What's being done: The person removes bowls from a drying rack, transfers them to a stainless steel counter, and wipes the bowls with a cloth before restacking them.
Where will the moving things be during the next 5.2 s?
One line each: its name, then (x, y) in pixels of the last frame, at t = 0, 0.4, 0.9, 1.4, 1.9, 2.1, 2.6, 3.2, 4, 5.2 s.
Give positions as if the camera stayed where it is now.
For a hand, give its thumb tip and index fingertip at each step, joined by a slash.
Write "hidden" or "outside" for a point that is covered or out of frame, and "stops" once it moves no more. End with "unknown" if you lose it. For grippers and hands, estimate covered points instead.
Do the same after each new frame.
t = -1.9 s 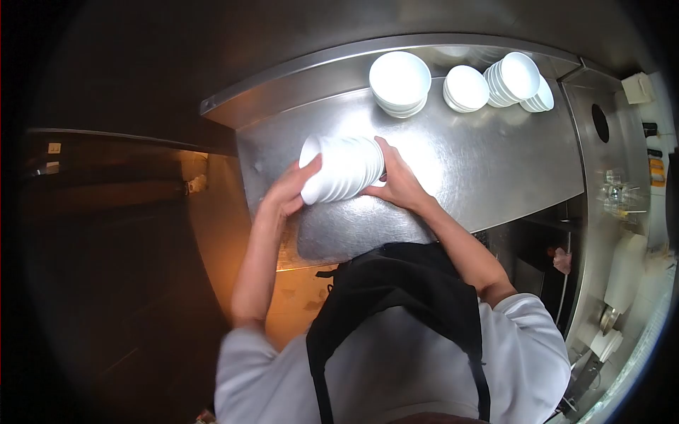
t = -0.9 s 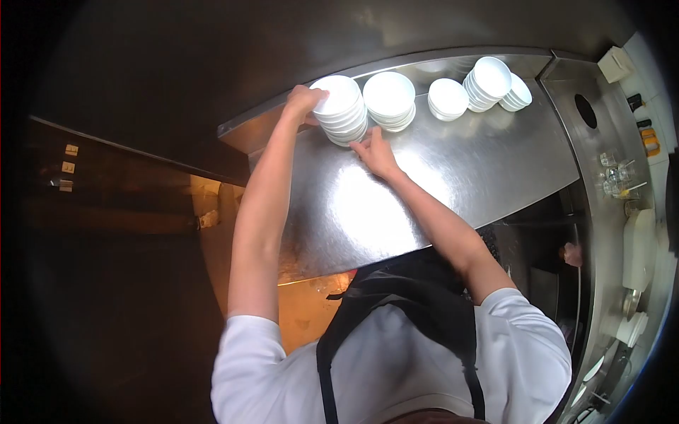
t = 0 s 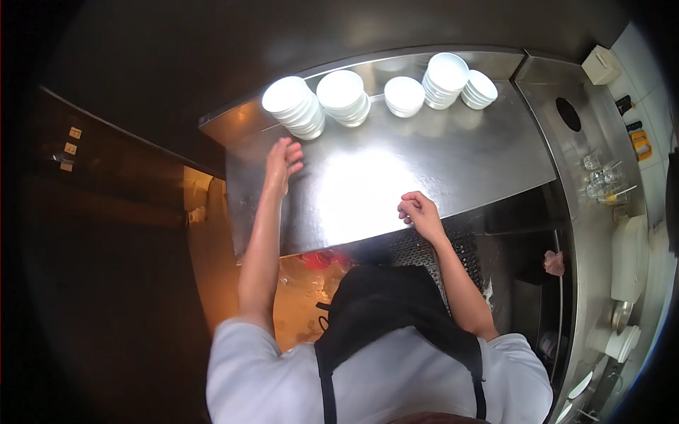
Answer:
short stack of small white bowls: (404, 96) (404, 96) (407, 105) (416, 133) (401, 158) (380, 243) (237, 386) outside outside hidden
left hand: (282, 140)/(290, 141) (398, 167)/(398, 165) (408, 122)/(408, 118) (405, 212)/(400, 203) (308, 361)/(305, 354) (289, 359)/(287, 353) (235, 380)/(242, 377) outside outside outside
right hand: (403, 204)/(401, 201) (475, 249)/(473, 246) (500, 296)/(498, 293) (447, 153)/(453, 150) (368, 139)/(374, 128) (338, 240)/(342, 226) (236, 378)/(239, 375) outside (191, 381)/(193, 381) (222, 409)/(225, 409)

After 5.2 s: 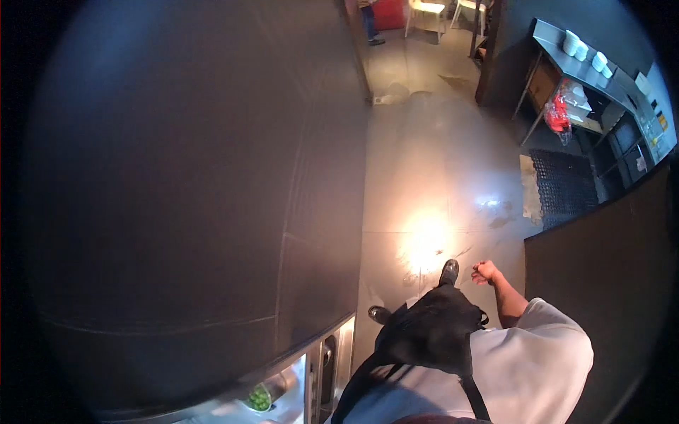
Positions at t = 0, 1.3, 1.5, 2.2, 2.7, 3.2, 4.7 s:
left hand: (257, 405)/(259, 402) (555, 87)/(553, 88) (597, 99)/(597, 101) (608, 124)/(605, 125) (629, 130)/(628, 131) (637, 169)/(635, 170) unknown
right hand: (473, 266)/(472, 269) (568, 203)/(566, 205) (583, 192)/(582, 194) (627, 210)/(624, 210) unknown

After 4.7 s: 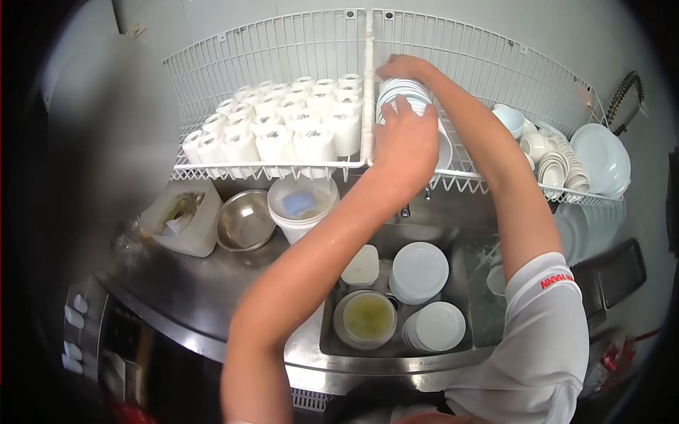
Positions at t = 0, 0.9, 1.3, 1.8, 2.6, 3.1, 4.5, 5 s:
tall stack of white bowls: (412, 119) (446, 126) (456, 116) (502, 87) (130, 384) (111, 400) hidden (54, 325)
left hand: (425, 138)/(422, 110) (441, 149)/(419, 105) (444, 131)/(435, 104) (497, 115)/(500, 75) (222, 414)/(187, 415) (153, 403)/(134, 385) (58, 333)/(62, 336) (54, 322)/(57, 325)
right hand: (376, 78)/(386, 72) (409, 79)/(421, 77) (433, 66)/(430, 72) (505, 27)/(463, 21) (245, 347)/(226, 346) (129, 366)/(133, 374) (69, 333)/(72, 341) (73, 328)/(80, 340)

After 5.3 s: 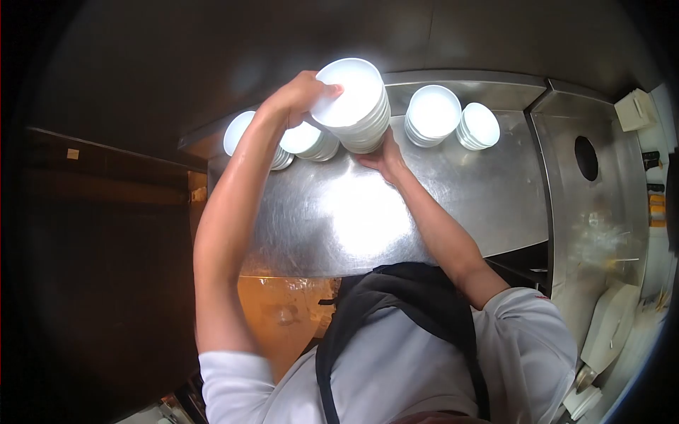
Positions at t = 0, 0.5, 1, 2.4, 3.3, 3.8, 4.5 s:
tall stack of white bowls: (353, 104) (360, 119) (362, 108) (430, 162) (427, 184) hidden hidden
left hand: (344, 85)/(339, 88) (349, 100)/(344, 102) (348, 83)/(346, 87) (358, 101)/(345, 87) (415, 166)/(419, 161) (480, 389)/(482, 386) outside
right hand: (388, 122)/(369, 132) (359, 153)/(388, 105) (360, 148)/(385, 91) (416, 202)/(444, 159) (440, 257)/(455, 245) (469, 375)/(474, 371) outside

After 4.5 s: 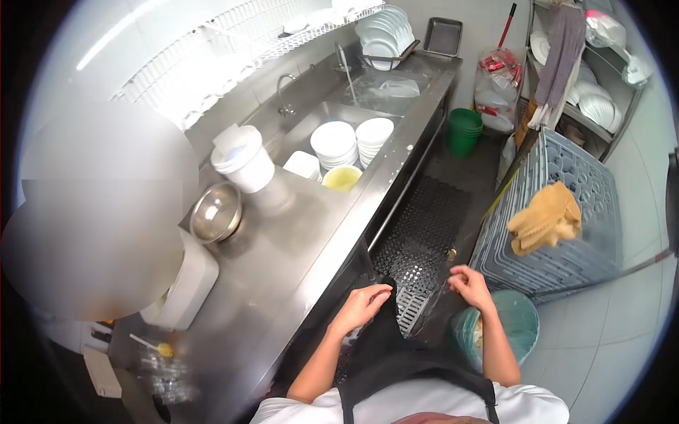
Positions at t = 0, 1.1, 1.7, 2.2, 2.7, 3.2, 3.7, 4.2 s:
yellow cloth: (545, 217) (545, 217) (545, 217) (545, 217) (572, 220) (483, 315) (445, 386) outside
white bowl: hidden (293, 26) (286, 5) (381, 265) (418, 346) (335, 422) outside hidden
left hand: (387, 295)/(389, 288) (370, 190)/(367, 195) (422, 198)/(414, 204) (551, 226)/(555, 234) (609, 213)/(607, 219) (473, 298)/(469, 305) (450, 372)/(451, 372) outside
right hand: (453, 281)/(454, 274) (296, 18)/(293, 16) (288, 0)/(280, 1) (371, 260)/(358, 274) (405, 345)/(397, 358) (323, 421)/outside outside unknown

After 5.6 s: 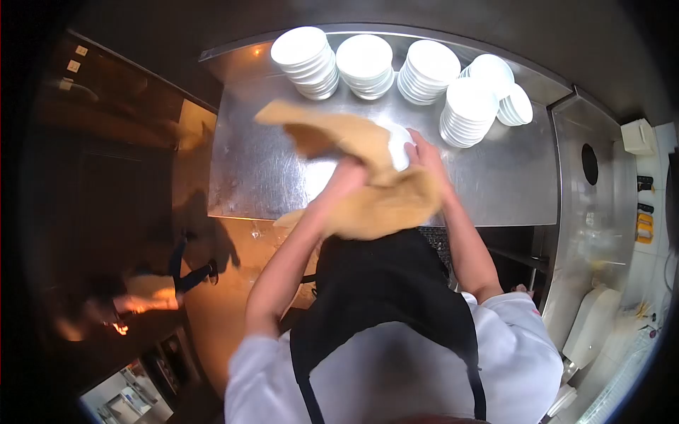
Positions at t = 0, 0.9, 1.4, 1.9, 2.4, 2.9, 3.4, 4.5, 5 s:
yellow cloth: (361, 175) (388, 215) (386, 175) (363, 233) (469, 203) (499, 150) (484, 200) (510, 181) (527, 157)
white bowl: (393, 144) (402, 162) (505, 169) (500, 159) (500, 159) (500, 159) (500, 159) hidden hidden
white bowl: (518, 104) (518, 104) (518, 104) (522, 102) (529, 105) (553, 135) (558, 168) (598, 139) (598, 139)
white bowl: hidden hidden hidden hidden hidden (542, 109) (542, 109) (543, 105) (549, 130)
left hand: (382, 192)/(383, 162) (383, 154)/(403, 156) (332, 172)/(358, 153) (363, 247)/(357, 227) (504, 227)/(486, 202) (535, 163)/(534, 153) (506, 175)/(491, 166) (538, 169)/(524, 163) (549, 179)/(544, 168)
right hand: (405, 145)/(408, 134) (423, 161)/(423, 147) (516, 175)/(519, 165) (534, 106)/(538, 98) (536, 101)/(536, 96) (541, 136)/(537, 128) (525, 167)/(521, 156) (540, 106)/(540, 98) (546, 140)/(544, 126)

